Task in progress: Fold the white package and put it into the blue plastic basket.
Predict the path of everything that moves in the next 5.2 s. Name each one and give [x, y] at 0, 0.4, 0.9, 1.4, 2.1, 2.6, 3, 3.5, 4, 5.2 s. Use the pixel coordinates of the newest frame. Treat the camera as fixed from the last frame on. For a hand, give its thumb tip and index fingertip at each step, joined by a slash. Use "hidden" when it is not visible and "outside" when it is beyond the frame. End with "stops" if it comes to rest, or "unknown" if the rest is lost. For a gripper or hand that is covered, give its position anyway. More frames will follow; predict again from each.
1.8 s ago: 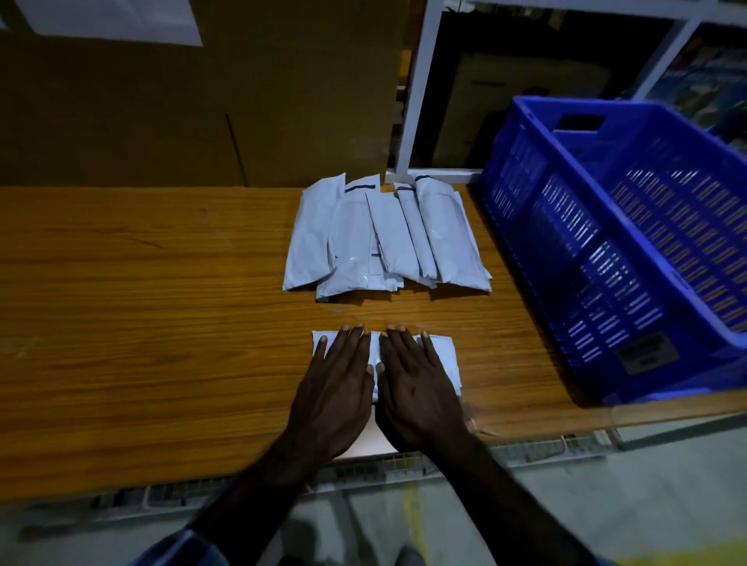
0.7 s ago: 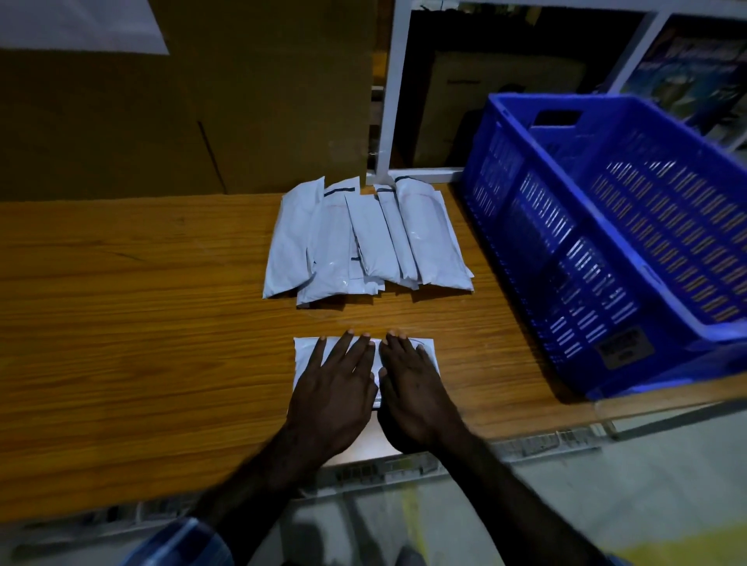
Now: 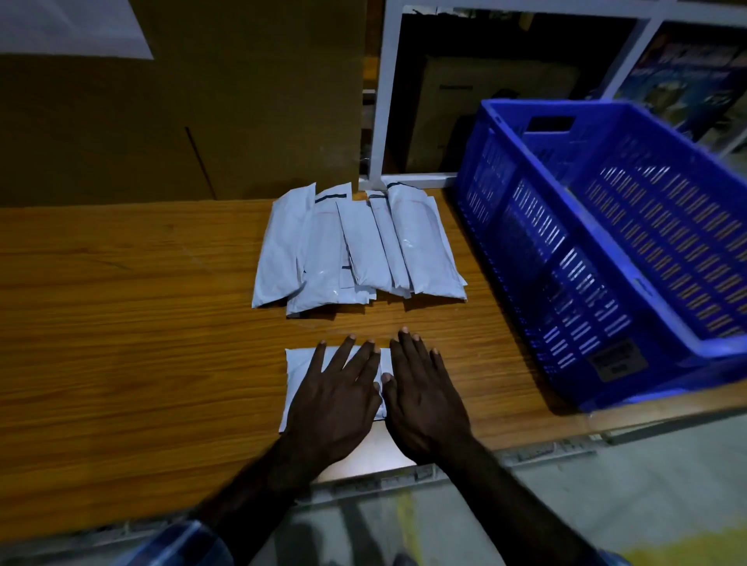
white plastic mailer package: [360, 384] [356, 382] [357, 381] [356, 385] [359, 384] [350, 384] [346, 377] [351, 387] [355, 385] [363, 381]
left hand: [373, 386]/[369, 360] [338, 373]/[335, 348] [339, 369]/[334, 355] [341, 374]/[338, 341] [348, 373]/[342, 336] [339, 377]/[326, 336] [333, 398]/[324, 344] [318, 428]/[317, 391] [319, 397]/[315, 356] [355, 373]/[346, 345]
right hand: [390, 373]/[398, 342] [357, 375]/[358, 352] [359, 369]/[363, 352] [366, 372]/[368, 339] [374, 375]/[378, 342] [392, 384]/[389, 353] [393, 376]/[387, 324] [409, 419]/[400, 388] [336, 389]/[339, 352] [381, 364]/[385, 337]

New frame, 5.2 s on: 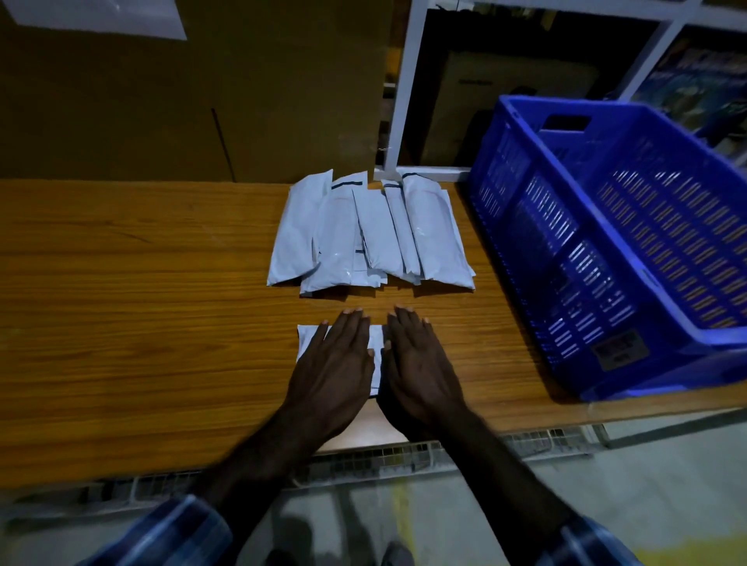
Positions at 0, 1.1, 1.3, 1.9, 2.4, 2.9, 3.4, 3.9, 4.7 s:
white plastic mailer package: [371, 359] [369, 361] [368, 360] [368, 360] [366, 360] [362, 352] [371, 294] [705, 148] [671, 198]
left hand: [365, 350]/[357, 325] [364, 341]/[356, 326] [363, 347]/[357, 322] [356, 347]/[349, 322] [324, 354]/[305, 311] [332, 379]/[339, 338] [316, 301]/[340, 273] [561, 137]/[588, 107] [611, 176]/[618, 174]
right hand: [389, 343]/[394, 319] [372, 352]/[374, 325] [373, 350]/[378, 321] [370, 343]/[374, 319] [417, 350]/[432, 316] [391, 382]/[396, 343] [460, 345]/[428, 298] outside/[735, 156] [693, 237]/[677, 209]

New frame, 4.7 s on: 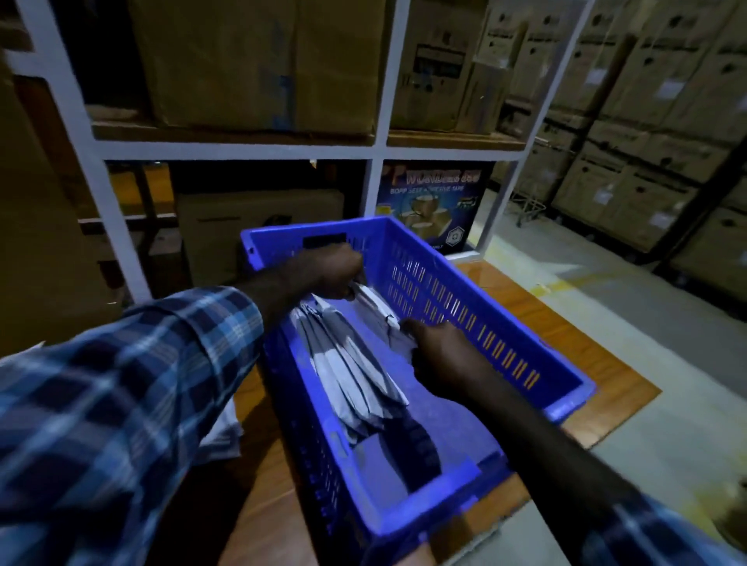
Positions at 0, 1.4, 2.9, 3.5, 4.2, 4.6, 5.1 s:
white plastic mailer package: [383, 319] [360, 337] stops
left hand: [350, 295]/[360, 290] [322, 275]/[326, 256] outside outside outside outside outside
right hand: [419, 348]/[403, 320] [369, 284]/[372, 288] outside outside outside outside outside

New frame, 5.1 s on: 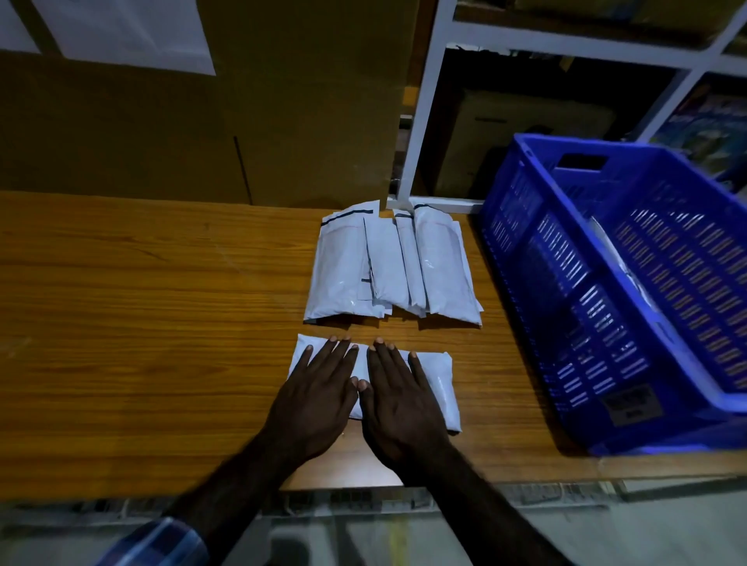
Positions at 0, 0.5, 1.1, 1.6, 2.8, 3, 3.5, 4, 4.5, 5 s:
left hand: [354, 375]/[350, 355] [382, 371]/[377, 358] [406, 389]/[398, 368] [407, 383]/[401, 365] [351, 365]/[350, 336] [350, 368]/[347, 345] [358, 367]/[358, 332] [375, 370]/[368, 347] [368, 373]/[368, 355] [336, 378]/[329, 338]
right hand: [365, 383]/[378, 352] [397, 375]/[398, 351] [419, 371]/[427, 348] [418, 373]/[428, 344] [361, 371]/[365, 348] [358, 379]/[364, 349] [387, 366]/[393, 345] [388, 374]/[392, 346] [382, 379]/[382, 351] [435, 381]/[446, 347]

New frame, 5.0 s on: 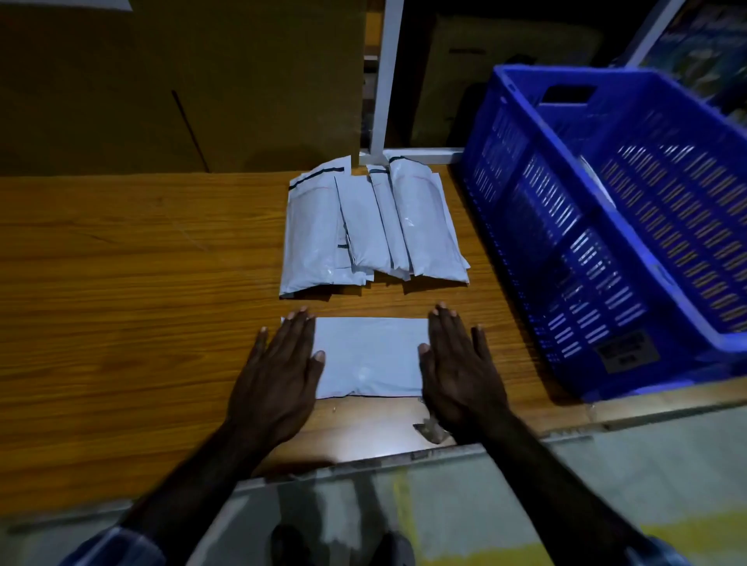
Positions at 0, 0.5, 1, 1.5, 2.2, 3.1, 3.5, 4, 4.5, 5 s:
left hand: [319, 354]/[309, 312] [367, 344]/[362, 319] [296, 349]/[289, 321] [344, 381]/[333, 307] [291, 417]/[312, 382] [326, 371]/[316, 330] [354, 353]/[345, 328] [358, 355]/[349, 333] [383, 357]/[377, 324] [362, 346]/[354, 321]
right hand: [424, 346]/[434, 310] [384, 347]/[387, 319] [451, 349]/[457, 324] [415, 385]/[409, 319] [421, 406]/[417, 392] [339, 366]/[336, 331] [375, 356]/[376, 326] [372, 350]/[371, 317] [401, 354]/[398, 322] [376, 346]/[374, 324]

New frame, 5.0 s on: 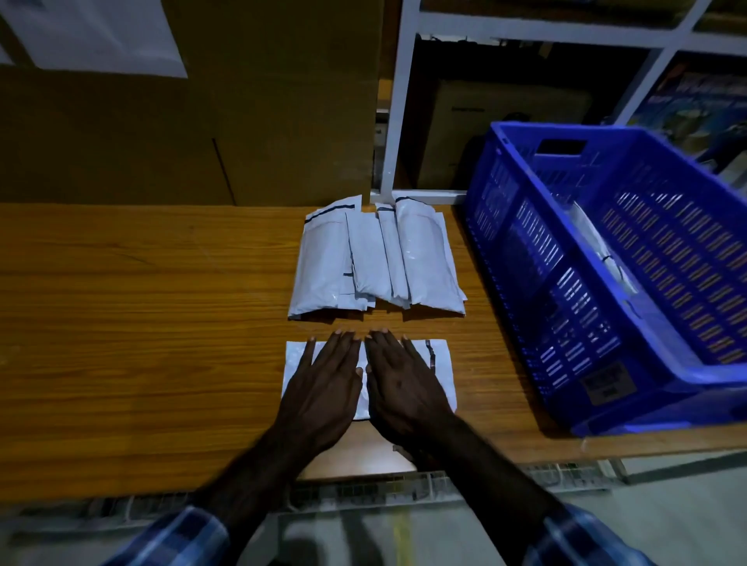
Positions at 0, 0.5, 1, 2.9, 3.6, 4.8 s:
white plastic mailer package: [368, 379] [362, 380] [366, 380] [588, 174] [684, 214] [611, 260]
left hand: [358, 366]/[354, 343] [318, 372]/[313, 334] [357, 376]/[348, 338] [504, 122]/[517, 111] [637, 165]/[648, 166] [567, 216]/[579, 214]
right hand: [372, 367]/[373, 347] [403, 361]/[416, 328] [378, 370]/[387, 338] [691, 207]/[668, 157] [738, 251]/[713, 224] [622, 278]/[617, 250]

